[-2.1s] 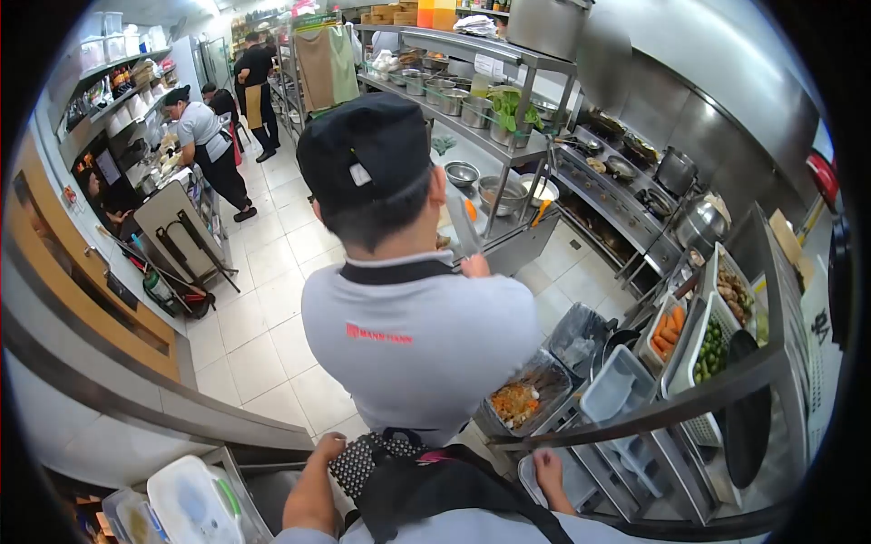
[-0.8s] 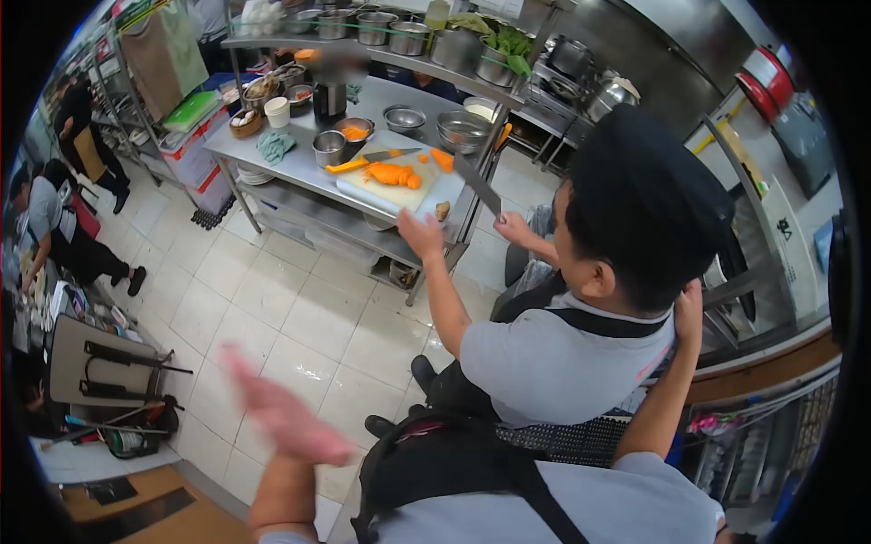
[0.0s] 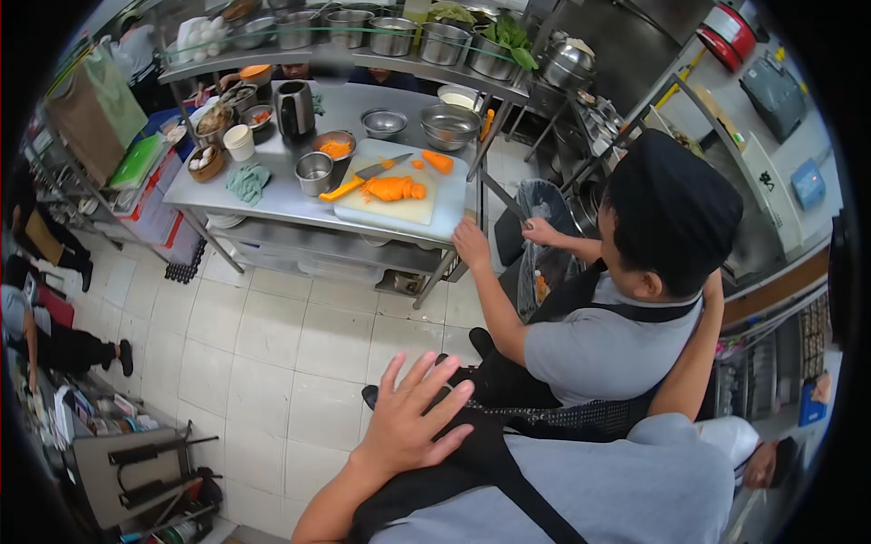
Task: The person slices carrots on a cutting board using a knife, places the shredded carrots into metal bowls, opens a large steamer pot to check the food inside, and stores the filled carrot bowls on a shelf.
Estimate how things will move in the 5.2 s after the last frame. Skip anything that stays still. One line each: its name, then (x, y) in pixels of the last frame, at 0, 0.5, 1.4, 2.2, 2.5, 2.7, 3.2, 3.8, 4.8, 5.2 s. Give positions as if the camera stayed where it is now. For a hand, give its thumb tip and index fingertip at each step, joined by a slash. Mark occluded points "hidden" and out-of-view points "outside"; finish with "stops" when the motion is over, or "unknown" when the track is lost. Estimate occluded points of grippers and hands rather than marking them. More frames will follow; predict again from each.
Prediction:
yellow-handled kitchen knife: (363, 177) (363, 177) (363, 177) (363, 177) (363, 177) (363, 177) (363, 177) (363, 177) (364, 170) (342, 169)
left hand: (468, 428)/(471, 387) (329, 441)/(311, 387) (242, 459)/(234, 416) (431, 353)/(452, 330) (495, 328)/(508, 318) (498, 318)/(513, 313) (481, 250)/(488, 252) (473, 117)/(484, 118) (353, 177)/(356, 165) (329, 177)/(335, 162)
right hand: (691, 247)/(686, 242) (678, 319)/(690, 309) (659, 331)/(690, 344) (674, 319)/(709, 322) (684, 334)/(709, 321) (679, 317)/(703, 303) (678, 212)/(686, 213) (616, 127)/(637, 128) (429, 179)/(425, 178) (359, 170)/(357, 157)

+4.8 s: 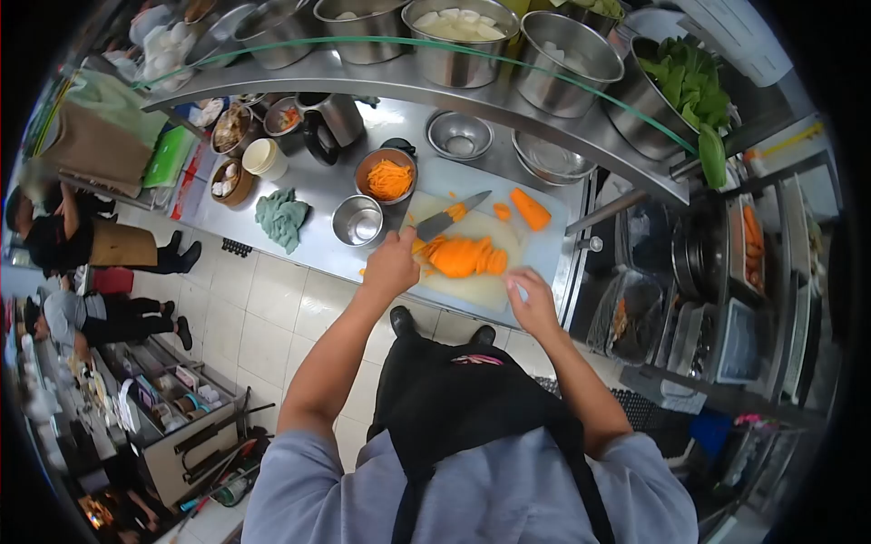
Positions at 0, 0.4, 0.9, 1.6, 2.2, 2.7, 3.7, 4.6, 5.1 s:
yellow-handled kitchen knife: (425, 233) (391, 247) (361, 278) (414, 280) (416, 266) (422, 266) stops
pile of sliced carrot: (463, 257) (464, 249) (456, 251) (454, 252) (452, 249) (450, 248) (448, 248) stops
left hand: (406, 262)/(410, 240) (368, 281)/(376, 255) (335, 311)/(338, 289) (392, 304)/(388, 300) (393, 295)/(388, 287) (402, 294)/(398, 286) (410, 290)/(406, 283) stops
right hand: (509, 286)/(504, 278) (413, 254)/(412, 228) (442, 257)/(451, 231) (450, 262)/(452, 246) (449, 263)/(451, 245) (450, 262)/(452, 245) (450, 263)/(454, 245) (459, 272)/(454, 250) (458, 272)/(457, 252)

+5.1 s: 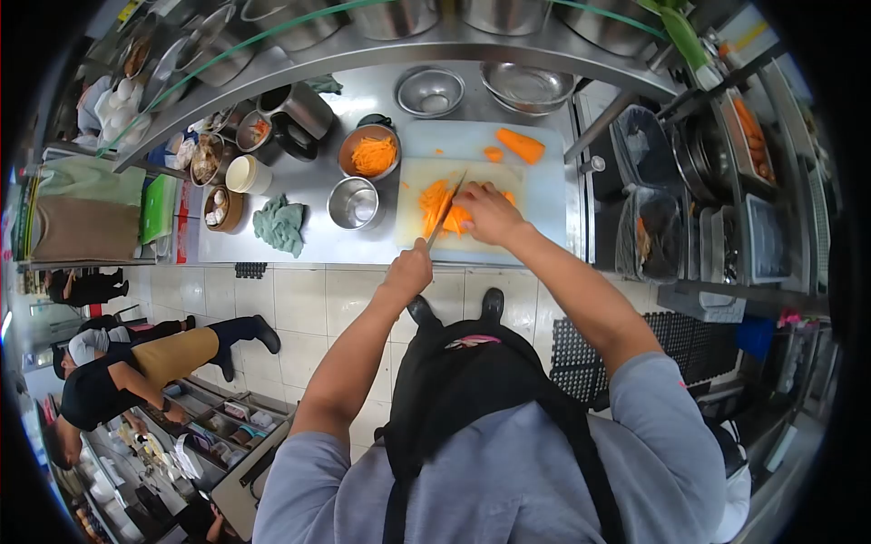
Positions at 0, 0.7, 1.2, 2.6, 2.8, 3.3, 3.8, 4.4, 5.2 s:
yellow-handled kitchen knife: (434, 233) (430, 236) (433, 235) (443, 233) (439, 229) (449, 232) (447, 227) (456, 236) (458, 228)
left hand: (426, 258)/(418, 253) (421, 259)/(416, 254) (417, 269)/(413, 262) (431, 264)/(427, 255) (426, 263)/(422, 252) (437, 265)/(432, 254) (438, 256)/(432, 248) (447, 265)/(441, 255) (451, 255)/(443, 251)
right hand: (466, 225)/(459, 205) (436, 205)/(442, 203) (469, 225)/(459, 208) (470, 225)/(463, 205) (469, 226)/(464, 206) (470, 227)/(466, 208) (470, 227)/(466, 205) (477, 228)/(472, 206) (480, 228)/(474, 206)

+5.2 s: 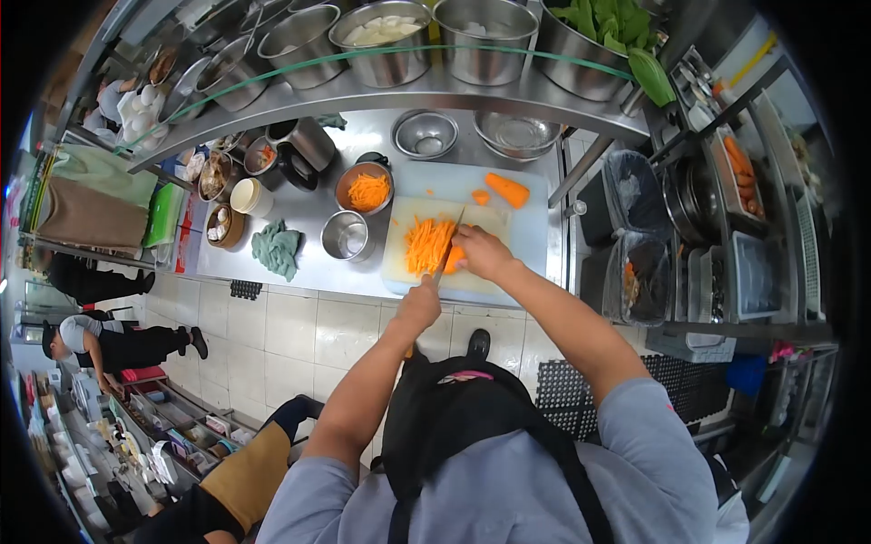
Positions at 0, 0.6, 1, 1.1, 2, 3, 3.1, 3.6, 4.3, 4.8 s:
left hand: (433, 291)/(425, 287) (431, 307)/(425, 300) (432, 302)/(427, 292) (431, 297)/(427, 286) (431, 302)/(426, 294) (433, 297)/(429, 286) (439, 301)/(434, 291) stops

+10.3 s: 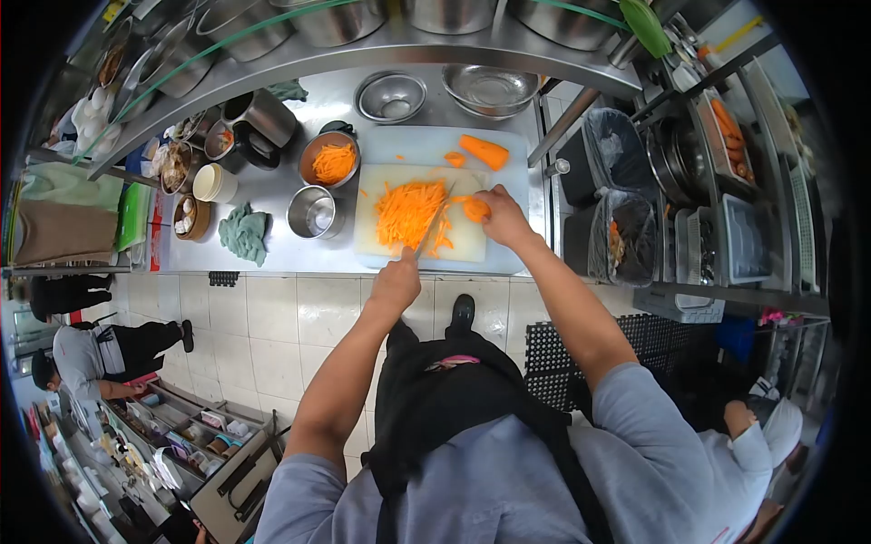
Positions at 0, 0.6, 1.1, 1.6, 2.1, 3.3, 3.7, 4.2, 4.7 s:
small carrot end piece: (475, 208) (446, 220) (494, 220) (450, 236) (472, 231) (448, 221) (482, 211) (450, 225) (442, 228)
right hand: (485, 216)/(478, 200) (445, 232)/(454, 215) (477, 230)/(485, 215) (452, 243)/(453, 237) (476, 233)/(472, 229) (450, 224)/(450, 226) (479, 223)/(477, 200) (460, 232)/(455, 216) (454, 231)/(447, 227)

